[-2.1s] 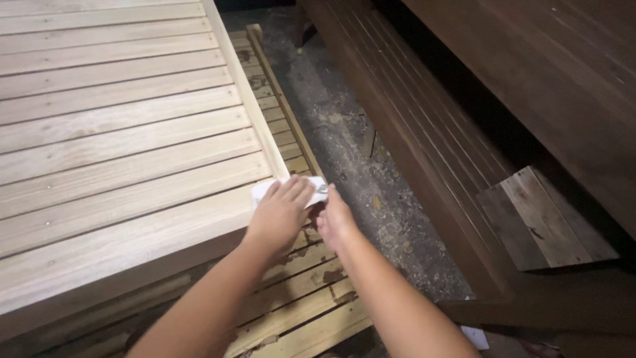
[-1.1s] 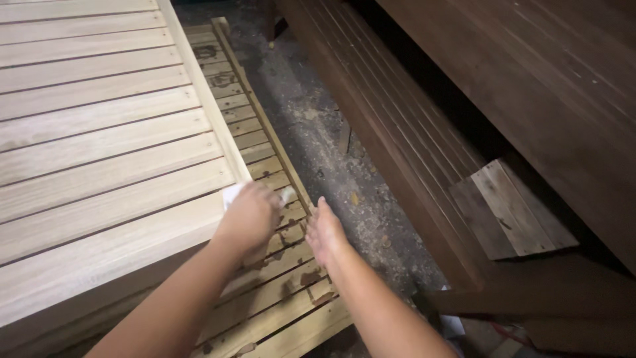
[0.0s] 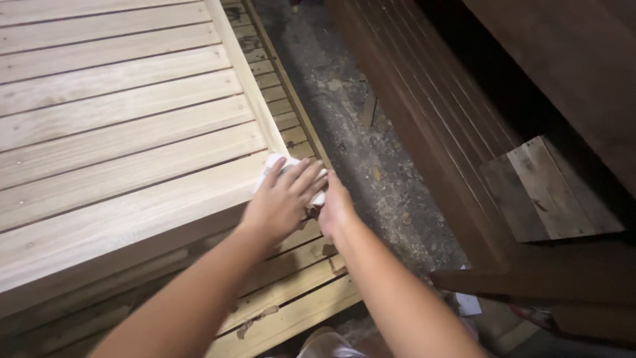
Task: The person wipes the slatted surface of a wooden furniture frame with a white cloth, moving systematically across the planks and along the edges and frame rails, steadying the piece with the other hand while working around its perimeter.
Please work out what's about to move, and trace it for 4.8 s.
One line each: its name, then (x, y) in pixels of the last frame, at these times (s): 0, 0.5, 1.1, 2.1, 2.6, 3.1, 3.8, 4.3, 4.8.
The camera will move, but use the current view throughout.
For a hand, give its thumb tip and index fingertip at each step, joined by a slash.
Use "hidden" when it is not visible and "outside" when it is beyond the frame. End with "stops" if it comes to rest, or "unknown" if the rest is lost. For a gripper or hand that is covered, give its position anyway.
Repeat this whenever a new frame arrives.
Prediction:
white folded sheet (cloth or sandpaper): (291, 177) (295, 173) (277, 172) (238, 131) (214, 111) (238, 200) (236, 192) (204, 114) (172, 13)
left hand: (300, 215)/(321, 175) (301, 212)/(326, 169) (292, 193)/(299, 159) (259, 139)/(257, 128) (239, 115)/(235, 110) (264, 196)/(249, 167) (255, 174)/(222, 166) (217, 121)/(186, 103) (181, 14)/outside
right hand: (332, 169)/(313, 172) (351, 175)/(337, 185) (346, 144)/(336, 158) (331, 148)/(321, 163) (292, 143)/(287, 159) (271, 159)/(269, 171) (272, 135)/(267, 151) (255, 104)/(253, 123) (249, 50)/(249, 68)

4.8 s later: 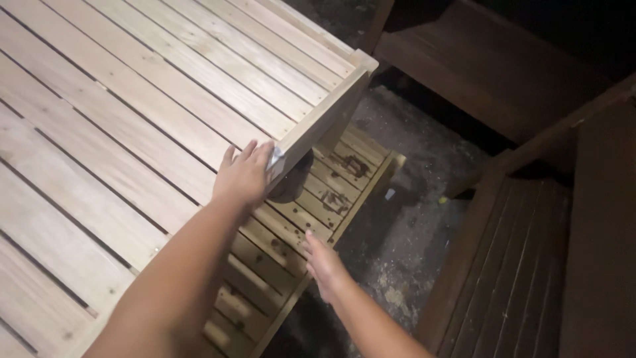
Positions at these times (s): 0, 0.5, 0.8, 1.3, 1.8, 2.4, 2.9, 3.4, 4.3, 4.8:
white folded sheet (cloth or sandpaper): (266, 161) (138, 276) (93, 335) (227, 207) (320, 122) (133, 307) (188, 250) (135, 320) (168, 261) (153, 284)
left hand: (271, 169)/(270, 142) (145, 299)/(147, 259) (95, 349)/(81, 335) (238, 211)/(217, 213) (329, 127)/(313, 127) (152, 308)/(131, 318) (201, 249)/(180, 260) (135, 315)/(124, 323) (180, 249)/(173, 222) (163, 288)/(157, 254)
right hand: (309, 233)/(307, 235) (238, 249)/(240, 245) (199, 258)/(208, 249) (271, 197)/(268, 195) (343, 145)/(340, 142) (184, 195)/(181, 172) (188, 186)/(196, 162) (183, 188)/(196, 163) stops

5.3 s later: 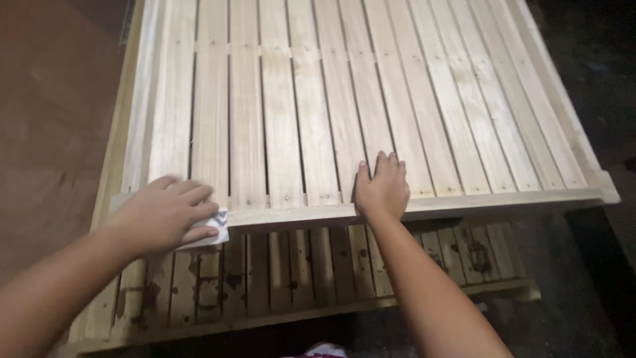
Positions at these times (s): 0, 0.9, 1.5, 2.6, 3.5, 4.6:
white folded sheet (cloth or sandpaper): (204, 227) (365, 213) (518, 201) (405, 205) (503, 202) (519, 205)
left hand: (210, 232)/(208, 210) (402, 221)/(390, 208) (555, 208)/(538, 200) (411, 216)/(397, 201) (505, 210)/(493, 199) (562, 207)/(540, 202)
right hand: (363, 165)/(384, 153) (475, 199)/(482, 182) (570, 252)/(582, 236) (481, 228)/(499, 210) (524, 245)/(544, 230) (561, 260)/(578, 243)

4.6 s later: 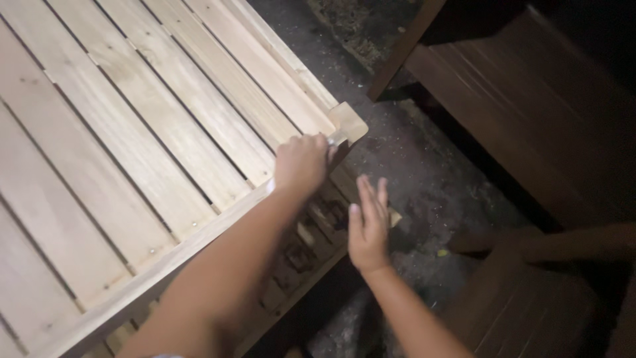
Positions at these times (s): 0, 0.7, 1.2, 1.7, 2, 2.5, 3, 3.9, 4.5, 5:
white folded sheet (cloth or sandpaper): (301, 166) (126, 279) (86, 322) (307, 161) (298, 157) (226, 195) (299, 108) (294, 111) (328, 156) (327, 156)
left hand: (336, 147)/(320, 150) (140, 292)/(130, 279) (83, 306)/(78, 261) (327, 139)/(307, 110) (306, 166)/(291, 138) (226, 207)/(217, 188) (296, 117)/(284, 109) (253, 157)/(231, 149) (259, 155)/(239, 150) (260, 155)/(240, 149)
right hand: (354, 205)/(361, 178) (238, 211)/(241, 177) (239, 223)/(246, 191) (347, 186)/(355, 157) (335, 181)/(346, 151) (244, 196)/(240, 182) (304, 170)/(312, 107) (299, 124)/(294, 95) (318, 139)/(312, 108) (313, 137)/(319, 105)

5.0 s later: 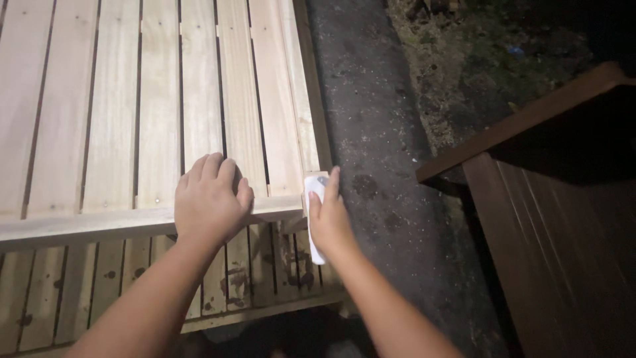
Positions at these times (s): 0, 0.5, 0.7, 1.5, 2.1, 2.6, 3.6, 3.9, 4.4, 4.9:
white folded sheet (cloth or sandpaper): (317, 215) (316, 211) (313, 186) (314, 185) (311, 191) (311, 195) (303, 222) (322, 216) (327, 214) (312, 220)
left hand: (244, 182)/(230, 166) (243, 184)/(231, 173) (243, 184)/(230, 171) (243, 185)/(232, 171) (244, 184)/(234, 160) (244, 183)/(234, 160) (266, 190)/(268, 159) (270, 194)/(273, 163) stops
right hand: (313, 191)/(339, 164) (306, 184)/(339, 165) (301, 170)/(334, 150) (299, 160)/(323, 146) (304, 171)/(327, 149) (300, 203)/(305, 174) (330, 216)/(361, 215) (349, 213)/(379, 217) (362, 208)/(375, 204) (340, 200)/(358, 195)

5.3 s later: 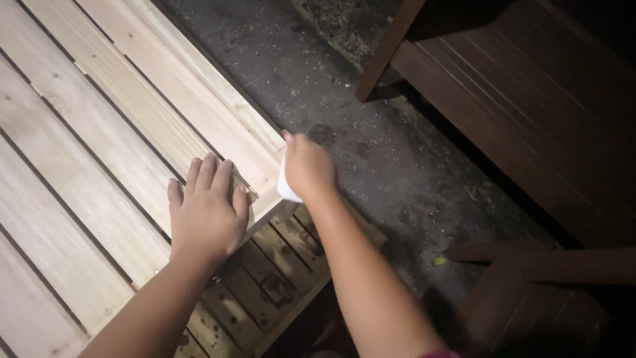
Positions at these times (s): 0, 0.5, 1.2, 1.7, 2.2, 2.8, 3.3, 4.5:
white folded sheet (cloth or sandpaper): (288, 181) (265, 169) (294, 189) (300, 214) (288, 201) (289, 187) (297, 211) (209, 83)
left hand: (241, 191)/(224, 160) (238, 190)/(222, 161) (218, 189)/(209, 161) (217, 192)/(208, 163) (217, 192)/(207, 162) (217, 186)/(210, 161) (213, 187)/(205, 164) (207, 190)/(181, 179)
right hand: (292, 137)/(295, 147) (258, 119)/(267, 130) (297, 171)/(301, 166) (287, 165)/(285, 142) (248, 158)/(248, 121) (250, 186)/(244, 143) (265, 175)/(253, 138) (207, 95)/(217, 78)

